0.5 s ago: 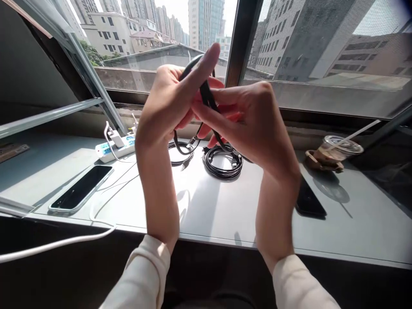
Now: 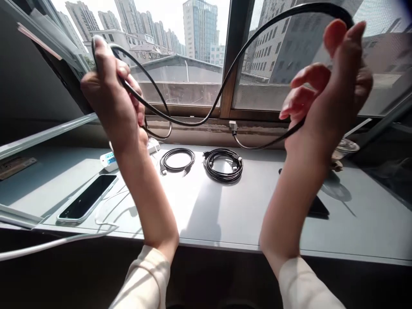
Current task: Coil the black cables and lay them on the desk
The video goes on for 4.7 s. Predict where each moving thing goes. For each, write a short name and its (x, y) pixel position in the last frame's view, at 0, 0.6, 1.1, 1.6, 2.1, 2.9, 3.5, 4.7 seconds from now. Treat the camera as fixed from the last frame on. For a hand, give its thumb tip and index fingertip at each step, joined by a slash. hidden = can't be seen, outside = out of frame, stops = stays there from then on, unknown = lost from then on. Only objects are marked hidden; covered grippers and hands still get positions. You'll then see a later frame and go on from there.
thick black HDMI cable: (216, 101) (199, 90) (198, 98) (203, 94) (215, 126) (260, 108) (263, 110) (227, 117)
left hand: (106, 43)/(132, 83) (52, 9)/(113, 102) (120, 9)/(151, 111) (87, 10)/(139, 103) (210, 69)/(213, 127) (234, 90)/(229, 119) (232, 79)/(216, 120) (212, 90)/(223, 76)
right hand: (341, 34)/(301, 41) (259, 73)/(264, 51) (214, 82)/(214, 59) (268, 55)/(253, 53) (208, 129)/(205, 105) (307, 51)/outside (318, 44)/(300, 38) (243, 97)/(248, 67)

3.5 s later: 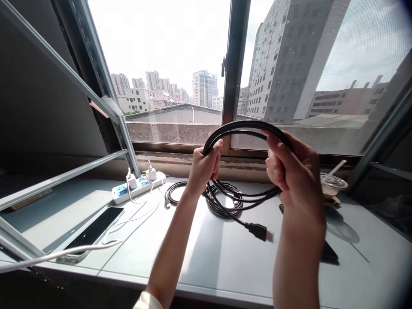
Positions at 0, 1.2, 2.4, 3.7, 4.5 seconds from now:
thick black HDMI cable: (246, 163) (227, 162) (225, 155) (226, 193) (227, 194)
left hand: (227, 142)/(217, 167) (215, 146)/(221, 138) (216, 134)/(209, 142) (220, 179)/(214, 178) (221, 174)/(218, 174)
right hand: (264, 139)/(258, 132) (235, 151)/(237, 133) (230, 150)/(237, 128) (235, 180)/(234, 180) (240, 180)/(237, 179)

